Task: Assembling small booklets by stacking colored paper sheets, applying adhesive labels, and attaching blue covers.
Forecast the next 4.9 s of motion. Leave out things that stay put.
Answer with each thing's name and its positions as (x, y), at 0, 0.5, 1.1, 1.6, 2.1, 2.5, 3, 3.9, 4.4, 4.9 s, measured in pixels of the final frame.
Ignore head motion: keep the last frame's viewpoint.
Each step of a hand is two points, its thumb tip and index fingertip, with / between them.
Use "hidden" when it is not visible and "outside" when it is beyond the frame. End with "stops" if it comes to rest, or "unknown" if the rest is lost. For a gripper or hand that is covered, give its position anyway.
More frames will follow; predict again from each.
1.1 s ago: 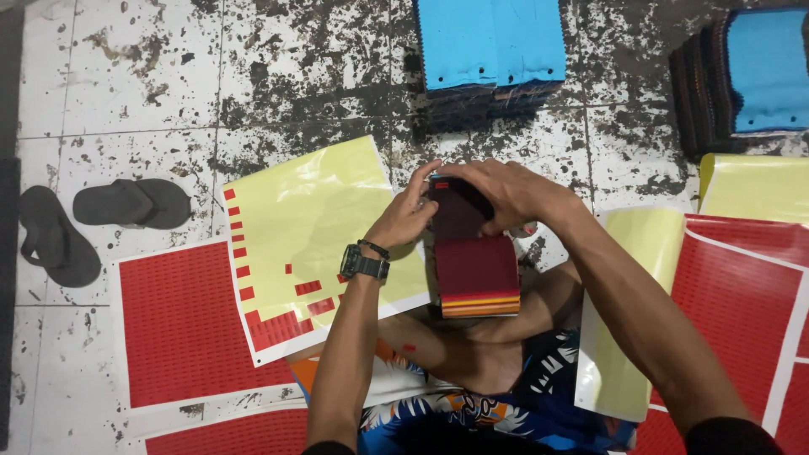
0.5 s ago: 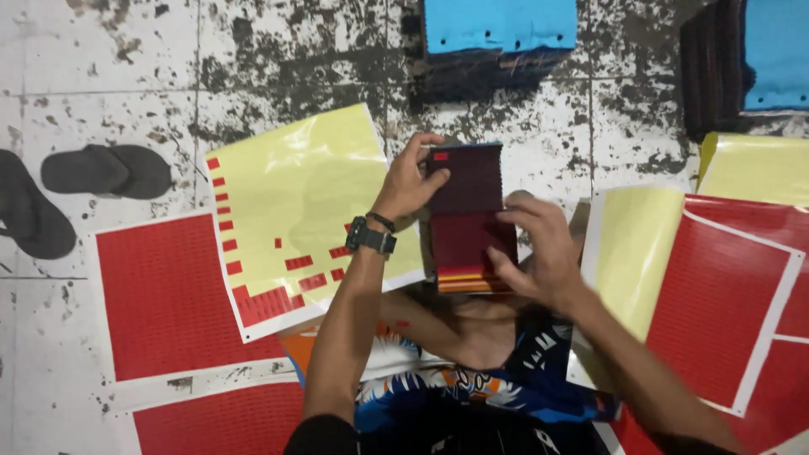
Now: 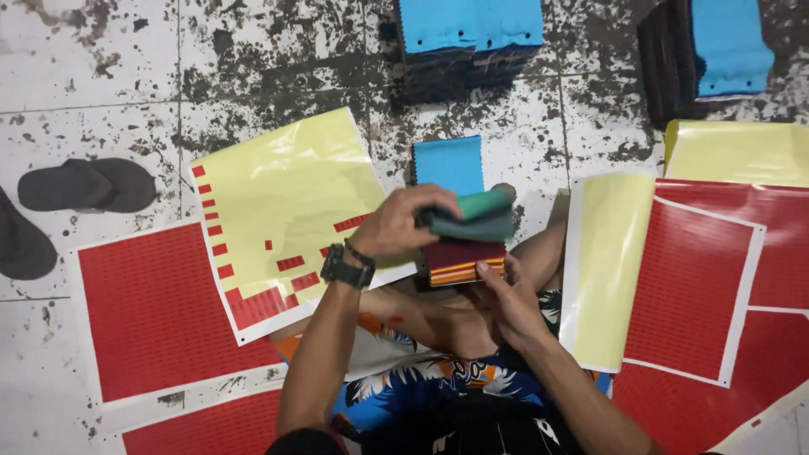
multicolored swatch booklet with blue cover: (465, 238) (470, 242) (469, 247) (451, 186) (458, 180) (464, 180) (488, 176) outside outside outside
left hand: (444, 237)/(457, 216) (450, 231)/(465, 222) (441, 228)/(465, 203) (399, 128)/(428, 122) (444, 166)/(430, 120) (451, 185)/(436, 123) (474, 238)/(453, 184) (524, 0)/(495, 42) (508, 21)/(489, 50) (462, 83)/(456, 83)
right hand: (476, 258)/(491, 245) (479, 255)/(483, 255) (480, 269)/(479, 271) (517, 164)/(464, 162) (467, 167)/(502, 114) (474, 191)/(482, 154) (510, 116)/(504, 135) outside outside outside

